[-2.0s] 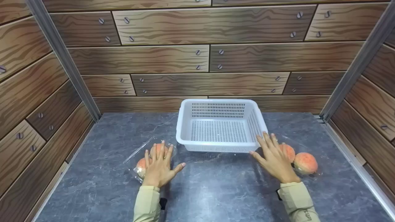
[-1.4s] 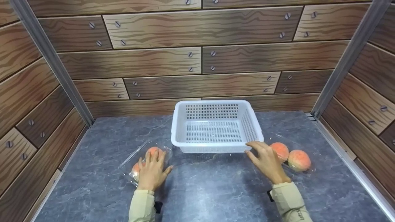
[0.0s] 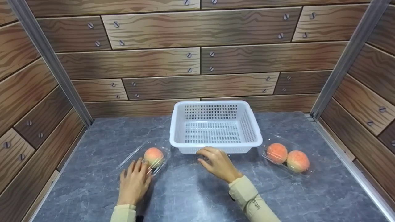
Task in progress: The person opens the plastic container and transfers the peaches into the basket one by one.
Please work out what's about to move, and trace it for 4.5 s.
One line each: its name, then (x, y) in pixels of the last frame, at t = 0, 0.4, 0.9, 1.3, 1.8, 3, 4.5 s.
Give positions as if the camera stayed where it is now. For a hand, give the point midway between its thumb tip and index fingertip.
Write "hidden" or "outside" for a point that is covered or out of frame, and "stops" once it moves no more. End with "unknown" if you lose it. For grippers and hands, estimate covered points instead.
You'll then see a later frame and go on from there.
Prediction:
right hand: (203, 159) (199, 159) (191, 160) (185, 162) (175, 164) (168, 166) (167, 162)

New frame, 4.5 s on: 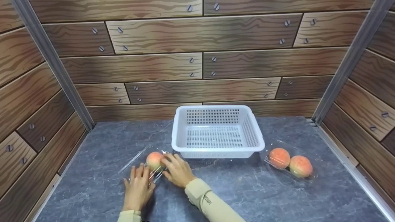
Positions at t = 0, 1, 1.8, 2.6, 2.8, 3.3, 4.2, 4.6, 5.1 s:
right hand: (169, 167) (168, 165) (170, 162) (170, 161) stops

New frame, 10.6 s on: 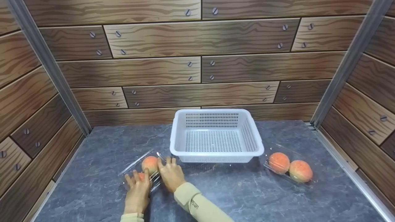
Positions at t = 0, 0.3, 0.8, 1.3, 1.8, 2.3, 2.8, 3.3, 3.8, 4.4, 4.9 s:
left hand: (155, 178) (157, 177) (156, 179) (154, 182) (153, 180) (148, 174) (145, 169) (144, 171) (146, 174) (150, 178) (151, 178)
right hand: (169, 164) (169, 165) (170, 165) (168, 164) (171, 163) (174, 162) (174, 162) (173, 166) (172, 166) (171, 165) (183, 162)

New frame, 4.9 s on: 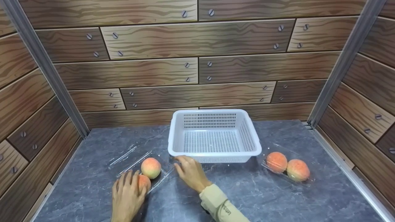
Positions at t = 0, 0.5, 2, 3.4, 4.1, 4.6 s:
left hand: (149, 179) (152, 177) (161, 175) (158, 176) (155, 174) (154, 177)
right hand: (182, 163) (192, 163) (230, 147) (257, 140) stops

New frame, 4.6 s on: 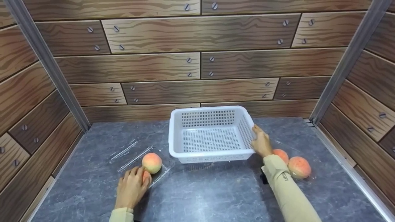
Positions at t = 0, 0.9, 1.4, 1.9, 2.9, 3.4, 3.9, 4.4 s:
peach: (142, 179) (142, 177) (142, 176) (141, 172) (147, 170) (157, 153) (167, 149) (173, 147)
left hand: (154, 172) (153, 176) (152, 173) (152, 174) (154, 172) (166, 156) (176, 153) (181, 151)

